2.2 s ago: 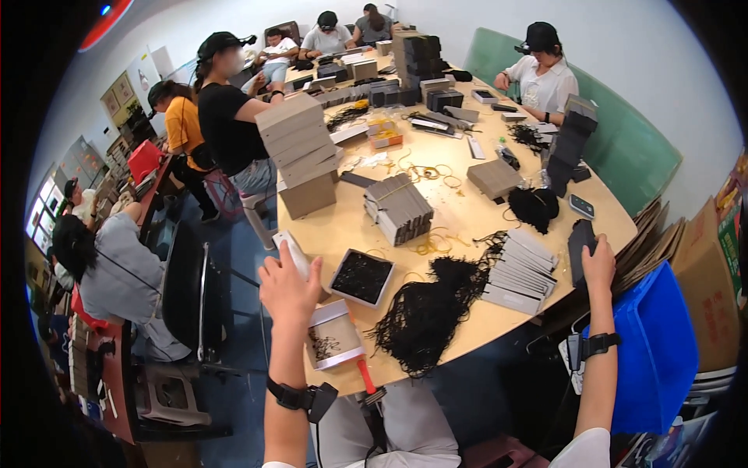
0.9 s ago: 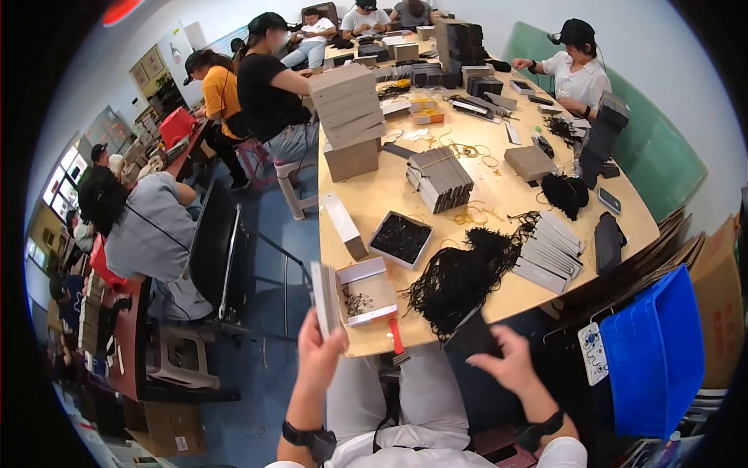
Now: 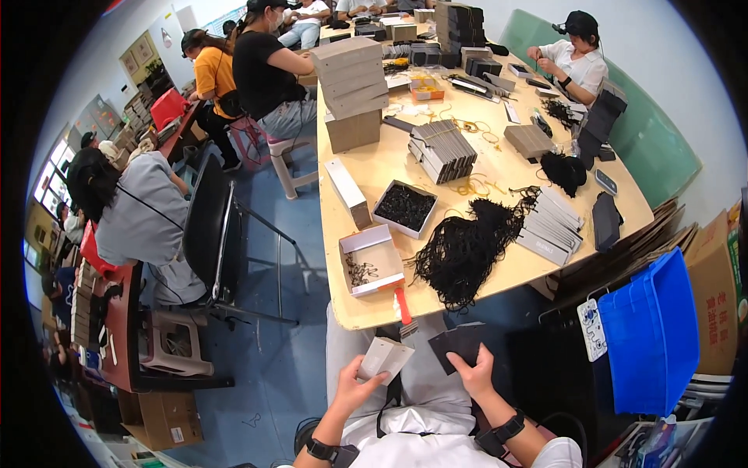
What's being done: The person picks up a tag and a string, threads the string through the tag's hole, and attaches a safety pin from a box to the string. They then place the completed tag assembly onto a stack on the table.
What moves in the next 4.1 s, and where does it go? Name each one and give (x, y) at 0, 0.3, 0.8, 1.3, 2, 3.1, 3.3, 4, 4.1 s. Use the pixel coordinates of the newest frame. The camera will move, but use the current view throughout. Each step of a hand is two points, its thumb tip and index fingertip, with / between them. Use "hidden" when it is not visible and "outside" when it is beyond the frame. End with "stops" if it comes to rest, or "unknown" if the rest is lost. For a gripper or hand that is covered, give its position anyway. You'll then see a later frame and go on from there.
bunch of gray tags: (385, 359) (392, 364) (374, 351) (378, 364) (395, 366) (393, 362) (394, 363) (374, 352) (365, 355)
bunch of black tags: (458, 345) (459, 349) (440, 354) (436, 347) (452, 352) (432, 343) (452, 342) (433, 355) (437, 354)
left hand: (385, 375)/(377, 359) (391, 376)/(379, 365) (382, 364)/(372, 359) (380, 374)/(373, 365) (398, 380)/(392, 366) (396, 374)/(388, 366) (397, 373)/(389, 367) (390, 365)/(383, 360) (379, 362)/(372, 355)
right hand: (450, 355)/(456, 343) (455, 356)/(461, 345) (433, 359)/(440, 353) (433, 352)/(441, 347) (445, 367)/(450, 354) (429, 344)/(436, 339) (438, 349)/(448, 343) (426, 361)/(433, 355) (428, 357)/(435, 353)

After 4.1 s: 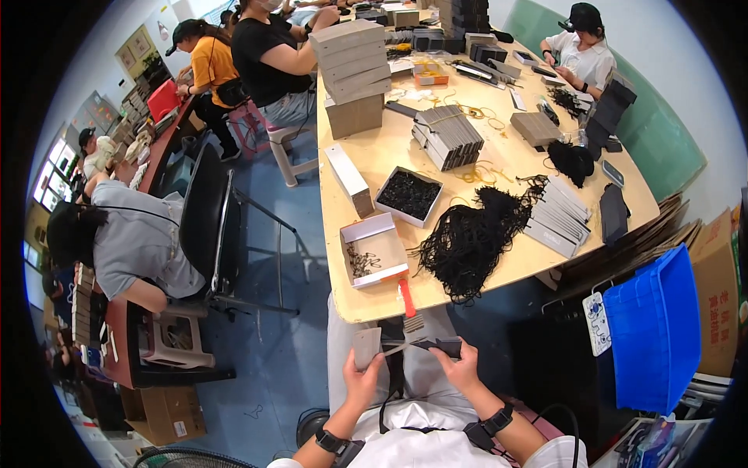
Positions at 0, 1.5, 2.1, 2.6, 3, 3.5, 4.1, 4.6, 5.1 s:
bunch of gray tags: (367, 347) (370, 359) (385, 357) (394, 360) (397, 351) (382, 348) (402, 351) (375, 340) (412, 349)
left hand: (382, 355)/(375, 348) (385, 369)/(378, 362) (394, 370)/(389, 361) (402, 370)/(397, 365) (398, 361)/(393, 356) (384, 363)/(379, 357) (399, 361)/(387, 359) (374, 352)/(374, 351) (401, 363)/(399, 362)

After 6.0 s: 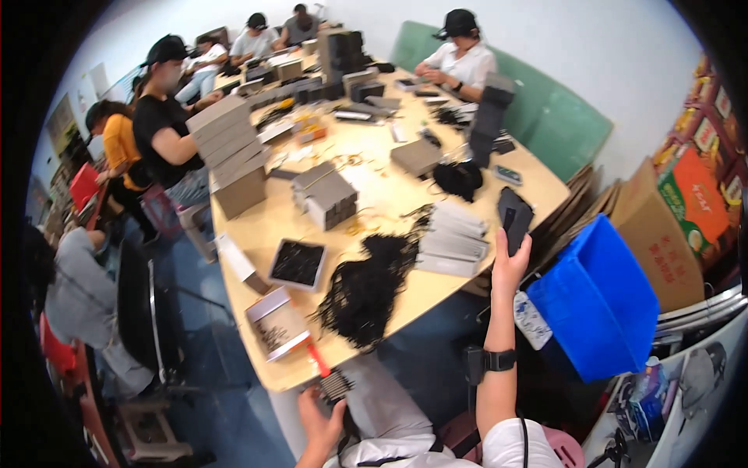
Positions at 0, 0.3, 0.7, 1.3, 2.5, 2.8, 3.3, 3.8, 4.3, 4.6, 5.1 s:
bunch of black tags: (517, 227) (538, 203) (518, 204) (512, 212) hidden hidden hidden hidden hidden hidden hidden
black string: hidden hidden hidden hidden (309, 336) (307, 339) (305, 347) (308, 350) (315, 349) (321, 357) (345, 399)
small safety pin: hidden hidden hidden hidden (297, 341) (295, 343) (299, 346) (304, 343) (311, 376) hidden hidden
left hand: (343, 404)/(315, 388) (319, 405)/(306, 390) (260, 372)/(254, 363) (277, 330)/(276, 324) (297, 346)/(289, 340) (299, 350)/(287, 343) (302, 353)/(290, 347) (297, 348)/(298, 345) (300, 377)/(299, 376) (318, 374)/(324, 373) (322, 388)/(325, 387)
right hand: (500, 231)/(519, 228) (531, 211)/(545, 203) (522, 210)/(534, 203) (329, 305)/(327, 302) (312, 338)/(307, 325) (311, 340)/(307, 328) (309, 344)/(307, 338) (313, 339)/(313, 339) (326, 327)/(323, 322) (327, 350)/(328, 342) (367, 413)/(362, 407)

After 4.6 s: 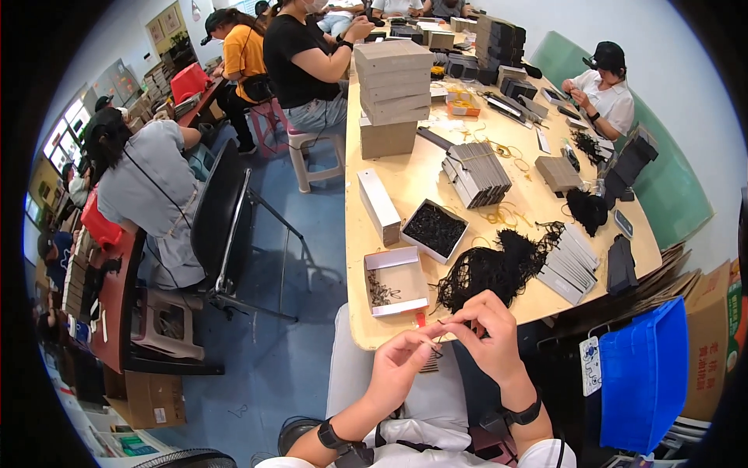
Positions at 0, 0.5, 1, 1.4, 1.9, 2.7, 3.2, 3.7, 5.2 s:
black string: (441, 332) (440, 380) (440, 370) (438, 381) (443, 380) (447, 360) (440, 354) (439, 370) (436, 356)
left hand: (430, 348)/(436, 348) (427, 363)/(430, 363) (429, 371)/(433, 366) (433, 380)/(435, 377) (442, 381)/(442, 384) (438, 357)/(440, 361) (435, 362)/(437, 352) (438, 372)/(439, 370) (431, 357)/(428, 353)
right hand: (450, 327)/(456, 320) (451, 399)/(449, 392) (448, 375)/(450, 368) (441, 380)/(445, 372) (449, 376)/(445, 371) (453, 363)/(454, 361) (447, 356)/(449, 354) (448, 367)/(447, 365) (445, 359)/(449, 351)

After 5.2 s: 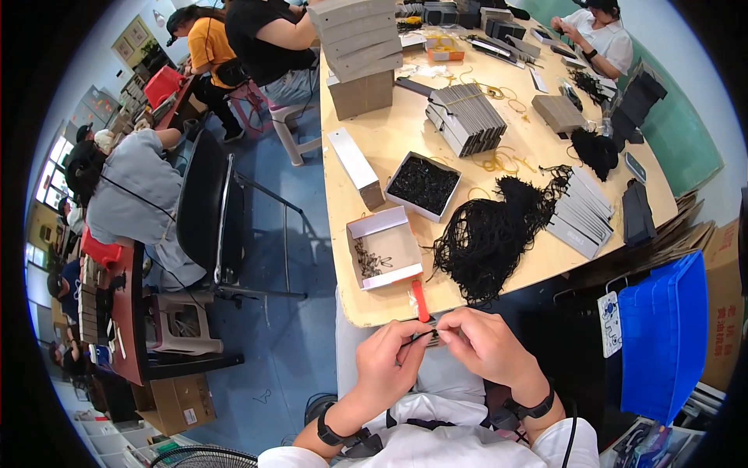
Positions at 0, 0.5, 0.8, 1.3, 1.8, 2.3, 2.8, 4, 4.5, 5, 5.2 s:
black string: (431, 332) (436, 339) (433, 335) (435, 338) (434, 330) (439, 338) (438, 339) (444, 341) (443, 341) (445, 349) (445, 362)
left hand: (425, 334)/(421, 330) (432, 340)/(435, 332) (426, 340)/(424, 329) (428, 338)/(434, 336) (426, 331)/(431, 332) (429, 339)/(430, 334) (430, 344)/(432, 335) (436, 346)/(438, 342) (435, 343)/(441, 340) (434, 344)/(432, 328) (431, 360)/(432, 344)
right hand: (442, 335)/(446, 326) (444, 336)/(448, 329) (443, 335)/(448, 331) (451, 337)/(444, 328) (450, 334)/(443, 320) (450, 340)/(446, 329) (455, 341)/(447, 328) (461, 346)/(451, 333) (459, 346)/(451, 331) (453, 350)/(453, 342) (460, 362)/(461, 356)

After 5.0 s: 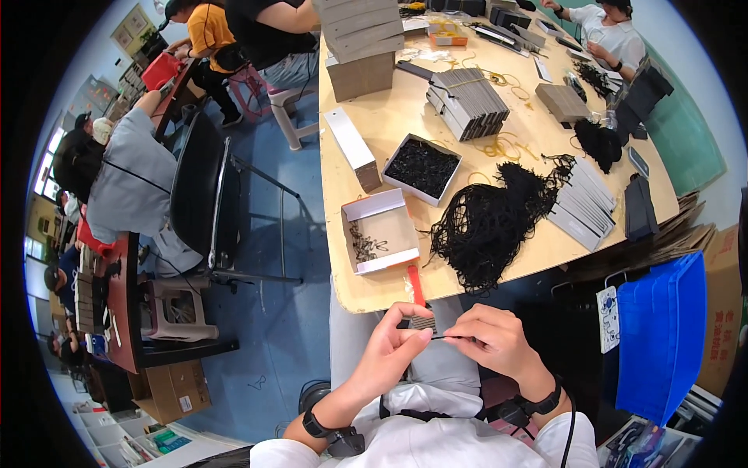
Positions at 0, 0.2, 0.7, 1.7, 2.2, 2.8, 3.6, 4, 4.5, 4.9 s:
black string: (442, 337) (441, 351) (449, 340) (433, 339) (434, 343) (436, 347) (436, 364) (445, 364) (438, 351) (448, 238)
gray and black tag pair: hidden hidden hidden hidden (431, 330) (426, 337) (437, 350) (457, 365) (450, 351) (513, 283)
left hand: (430, 331)/(429, 315) (426, 348)/(428, 331) (413, 349)/(418, 342) (411, 340)/(418, 337) (420, 342)/(416, 340) (416, 343)/(413, 342) (425, 367)/(426, 363) (434, 375)/(443, 368) (426, 347)/(431, 341) (438, 233)/(440, 227)
right hand: (450, 338)/(450, 330) (456, 352)/(458, 345) (483, 338)/(483, 338) (443, 345)/(442, 345) (442, 351)/(440, 350) (448, 353)/(444, 352) (438, 368)/(446, 360) (441, 370)/(455, 358) (425, 368)/(431, 347) (519, 292)/(521, 276)

